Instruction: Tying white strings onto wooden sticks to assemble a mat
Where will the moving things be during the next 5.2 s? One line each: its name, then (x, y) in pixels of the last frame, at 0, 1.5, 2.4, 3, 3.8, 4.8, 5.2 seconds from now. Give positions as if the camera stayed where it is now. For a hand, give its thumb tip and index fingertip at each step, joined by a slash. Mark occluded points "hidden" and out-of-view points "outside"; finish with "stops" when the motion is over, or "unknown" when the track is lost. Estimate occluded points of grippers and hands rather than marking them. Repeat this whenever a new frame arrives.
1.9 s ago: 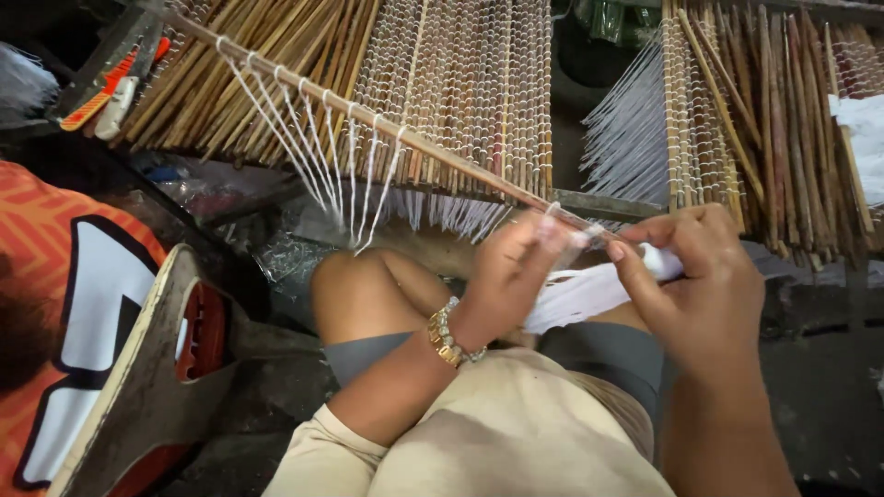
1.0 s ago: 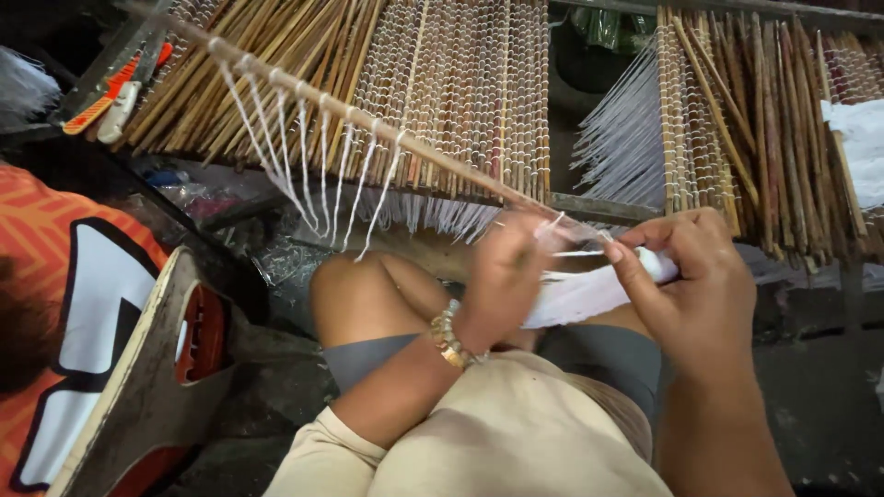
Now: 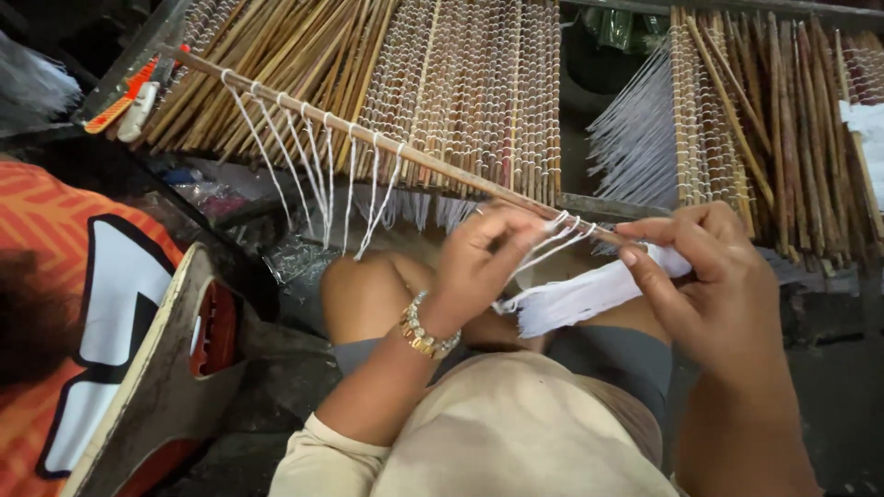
wooden stick with hanging white strings: (401, 149) (383, 116) (503, 87) (371, 141) (352, 101) (380, 95) (361, 103)
narrow bundle of white strings: (597, 291) (584, 285) (649, 268) (596, 295) (594, 287) (612, 279) (596, 288)
left hand: (537, 230)/(545, 233) (462, 177)/(468, 199) (524, 262)/(538, 257) (608, 266)/(602, 249) (535, 210)/(554, 219) (616, 258)/(621, 251) (560, 236)/(563, 238)
right hand: (630, 253)/(624, 230) (623, 241)/(621, 216) (737, 189)/(728, 175) (661, 244)/(641, 236) (632, 245)/(647, 243) (646, 246)/(637, 233) (639, 252)/(641, 237)

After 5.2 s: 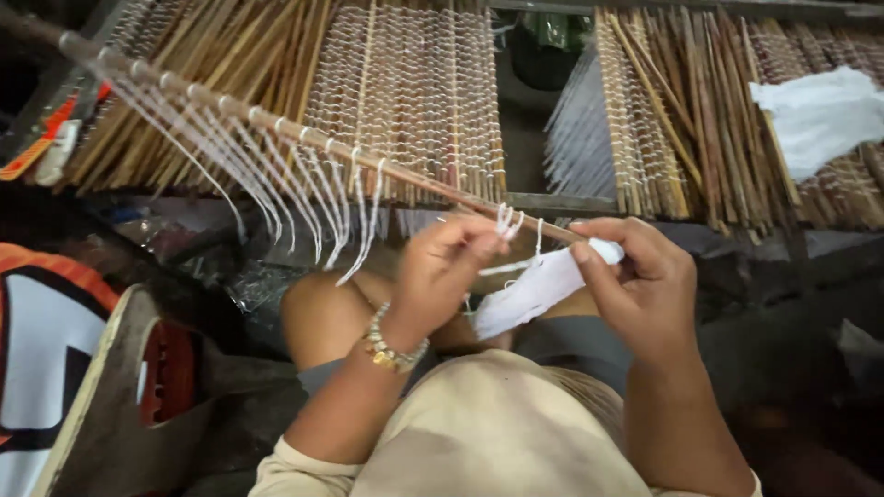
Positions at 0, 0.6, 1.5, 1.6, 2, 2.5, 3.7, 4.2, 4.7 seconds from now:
wooden stick with hanging white strings: (287, 128) (308, 124) (374, 127) (395, 101) (401, 87) (328, 114) (333, 99) (302, 164) (297, 189)
narrow bundle of white strings: (541, 286) (553, 284) (583, 260) (604, 260) (603, 269) (550, 290) (549, 277) (603, 282) outside
left hand: (500, 239)/(504, 241) (458, 209)/(483, 223) (436, 192)/(450, 227) (434, 232)/(446, 269) (505, 316)/(511, 331) (524, 221)/(542, 233) (548, 224)/(552, 217) (408, 203)/(418, 193) (401, 228)/(406, 218)
right hand: (576, 246)/(576, 232) (591, 242)/(586, 231) (635, 218)/(636, 216) (666, 203)/(670, 196) (666, 220)/(664, 198) (598, 242)/(592, 228) (601, 234)/(580, 226) (769, 273)/(759, 249) (880, 105)/(870, 81)

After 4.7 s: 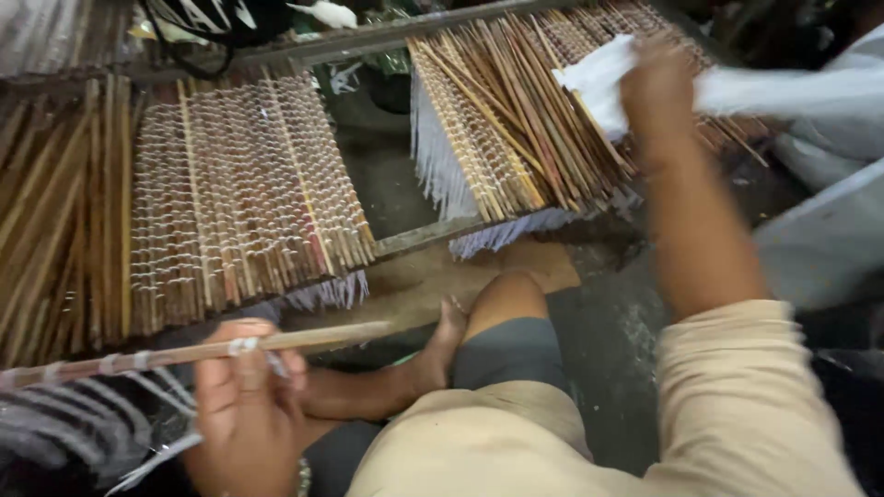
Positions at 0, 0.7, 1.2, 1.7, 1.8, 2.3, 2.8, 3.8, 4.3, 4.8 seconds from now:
wooden stick with hanging white strings: (97, 367) (92, 316) (103, 281) (123, 249) (127, 247) (122, 249) (136, 231) (132, 225) (465, 12) (421, 76)
narrow bundle of white strings: (773, 91) (600, 146) stops
left hand: (249, 350)/(254, 335) (405, 303)/(418, 294) (409, 304)/(417, 304) (417, 304)/(423, 290) (421, 303)/(431, 289) (438, 306)/(438, 305) (437, 305)/(433, 287) (360, 272)/(380, 292) (386, 335)/(398, 350) (397, 347)/(402, 359)
right hand: (647, 71)/(633, 54) (433, 304)/(413, 291) (438, 290)/(441, 275) (449, 276)/(445, 266) (441, 283)/(447, 265) (474, 259)/(447, 262) (457, 272)/(445, 254) (461, 276)/(437, 258) (605, 77)/(593, 61) outside

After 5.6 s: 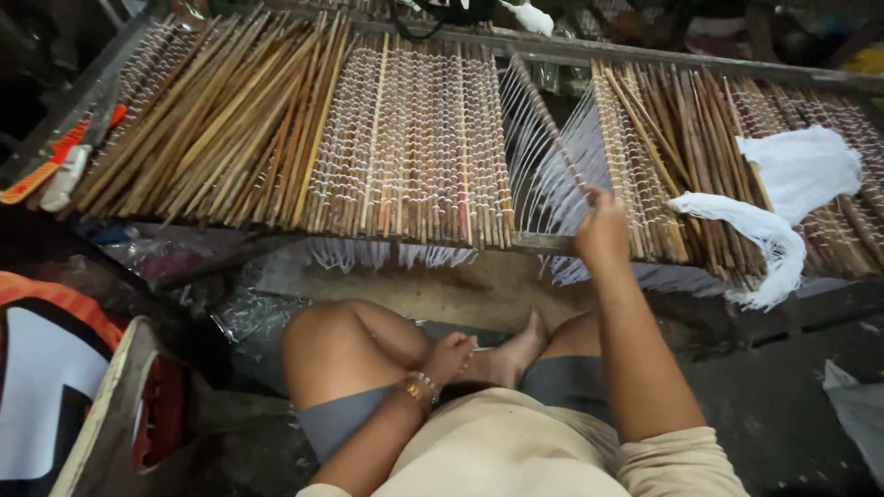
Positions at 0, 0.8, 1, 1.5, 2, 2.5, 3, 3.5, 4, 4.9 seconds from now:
wooden stick with hanging white strings: (555, 134) (612, 154) hidden hidden hidden hidden hidden hidden hidden hidden
left hand: (476, 340)/(474, 341) (471, 341)/(468, 341) (467, 339)/(467, 342) (463, 335)/(462, 343) (461, 325)/(457, 335) (463, 324)/(461, 336) (461, 328)/(458, 335) (472, 331)/(466, 336) stops
right hand: (595, 213)/(586, 194) (520, 211)/(523, 196) (555, 236)/(563, 217) (559, 368)/(560, 347) (558, 358)/(561, 341) (559, 357)/(563, 339) (558, 355)/(561, 337) (592, 324)/(607, 294) (559, 347)/(551, 326) (599, 309)/(605, 320)

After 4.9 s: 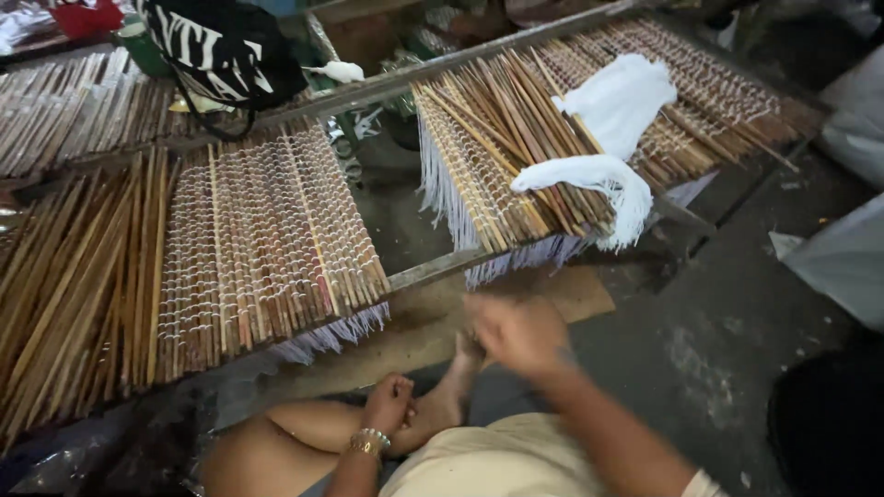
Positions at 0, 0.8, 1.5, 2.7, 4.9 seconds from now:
narrow bundle of white strings: (608, 175) (608, 175) (607, 172) (422, 363) (235, 364)
left hand: (411, 381)/(411, 390) (415, 380)/(416, 388) (415, 380)/(417, 386) (431, 367)/(425, 337) (207, 357)/(198, 326)
right hand: (486, 325)/(496, 333) (527, 303)/(515, 288) (519, 190)/(513, 178) (558, 175)/(572, 160) unknown

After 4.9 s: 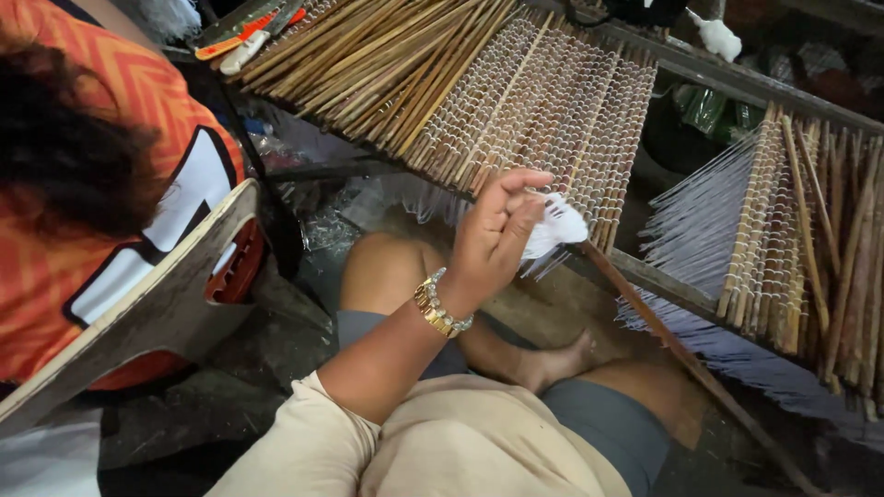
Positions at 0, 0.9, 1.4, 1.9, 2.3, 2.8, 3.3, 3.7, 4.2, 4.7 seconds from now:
narrow bundle of white strings: (552, 228) (547, 240) (526, 260) (622, 345) (648, 357) (657, 348) (646, 357) (666, 357) (682, 363) (671, 385)
bare brown wooden stick: (684, 356) (672, 345) (658, 343) (604, 282) (654, 315) (616, 273) (602, 273) (644, 279) (655, 268) (663, 161)
left hand: (534, 201)/(546, 172) (554, 223)/(545, 192) (523, 206)/(536, 184) (500, 183)/(517, 162) (557, 251)/(563, 242) (646, 325)/(654, 328) (643, 324)/(643, 324) (643, 343)/(635, 345) (618, 374)/(627, 357) (162, 81)/(172, 110)

